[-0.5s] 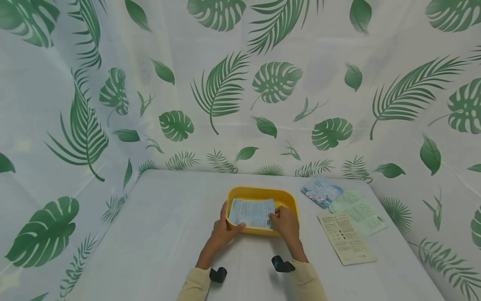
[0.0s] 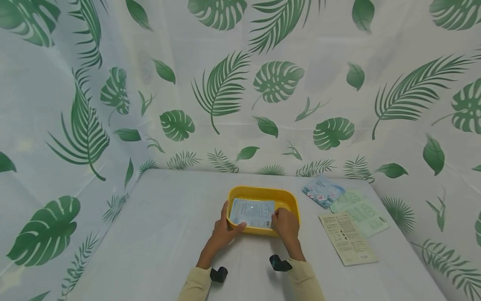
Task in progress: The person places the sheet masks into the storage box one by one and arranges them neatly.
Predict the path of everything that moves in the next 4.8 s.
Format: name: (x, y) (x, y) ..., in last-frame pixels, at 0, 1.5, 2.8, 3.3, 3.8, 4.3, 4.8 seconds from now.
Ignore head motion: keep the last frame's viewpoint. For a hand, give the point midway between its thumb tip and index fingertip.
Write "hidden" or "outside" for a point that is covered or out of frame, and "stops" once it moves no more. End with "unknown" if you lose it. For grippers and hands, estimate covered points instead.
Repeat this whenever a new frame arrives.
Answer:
right hand: (282, 216) (279, 217) (280, 215) (280, 215) (280, 214) (280, 213) (289, 204)

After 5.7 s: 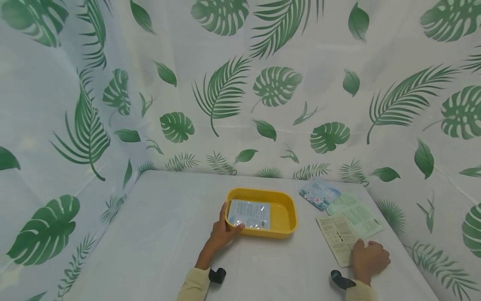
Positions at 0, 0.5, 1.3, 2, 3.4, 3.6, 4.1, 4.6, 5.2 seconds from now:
cream sheet mask packet: (342, 238) (343, 239) (340, 238) (334, 238) (326, 236) (326, 235) (324, 232) (329, 208) (278, 207)
right hand: (376, 243) (372, 241) (371, 237) (357, 235) (344, 237) (343, 237) (346, 233) (350, 209) (301, 196)

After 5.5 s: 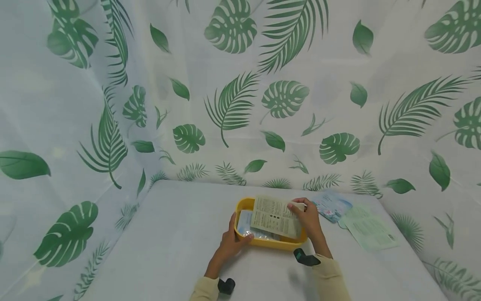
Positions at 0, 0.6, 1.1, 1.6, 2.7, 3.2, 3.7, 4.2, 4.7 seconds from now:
cream sheet mask packet: (277, 217) (264, 226) (263, 225) (261, 223) stops
right hand: (298, 203) (289, 212) (293, 216) (290, 217) (288, 219) (294, 213) (313, 213) (340, 232) (340, 226)

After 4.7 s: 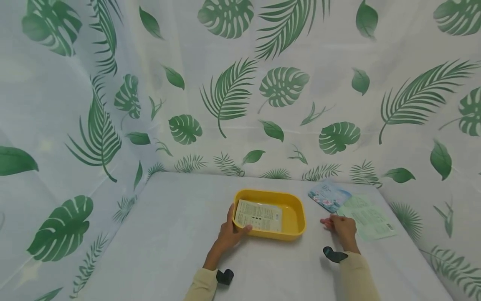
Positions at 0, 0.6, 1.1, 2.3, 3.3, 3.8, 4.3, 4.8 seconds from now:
blue floral sheet mask packet: (330, 196) (330, 197) (334, 204) (339, 209) (305, 193) (273, 208) (264, 215) (261, 216)
right hand: (338, 217) (339, 213) (355, 218) (358, 218) (327, 198) (298, 203) (286, 207) (288, 210)

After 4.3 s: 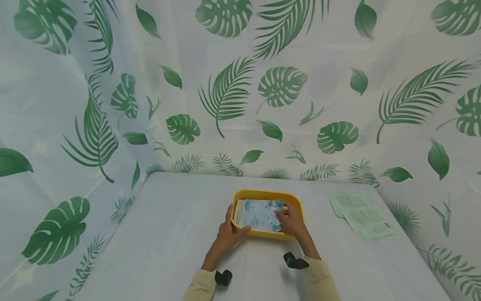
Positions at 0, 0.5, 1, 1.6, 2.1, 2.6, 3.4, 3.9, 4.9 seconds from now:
blue floral sheet mask packet: (262, 215) (259, 215) (255, 216) (255, 214) (256, 215) (252, 211) stops
light green sheet mask packet: (368, 222) (368, 222) (368, 222) (368, 222) (368, 222) (368, 222) (368, 222) (365, 219) (354, 222)
right hand: (285, 207) (286, 210) (283, 212) (283, 211) (284, 209) (306, 199) (379, 230) (382, 229) (378, 230)

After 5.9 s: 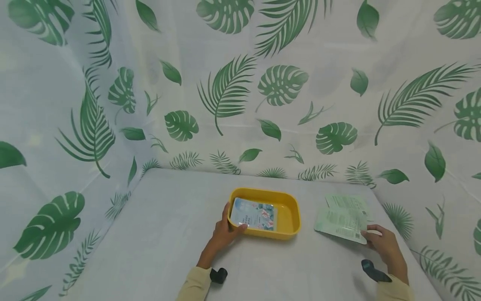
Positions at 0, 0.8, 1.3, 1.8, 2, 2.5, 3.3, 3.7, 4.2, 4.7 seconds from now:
light green sheet mask packet: (341, 223) (302, 206) (273, 209) (256, 213) stops
right hand: (370, 230) (329, 208) (299, 206) (284, 210) (283, 212) (280, 218) (282, 215) (282, 212) (284, 208) (330, 203)

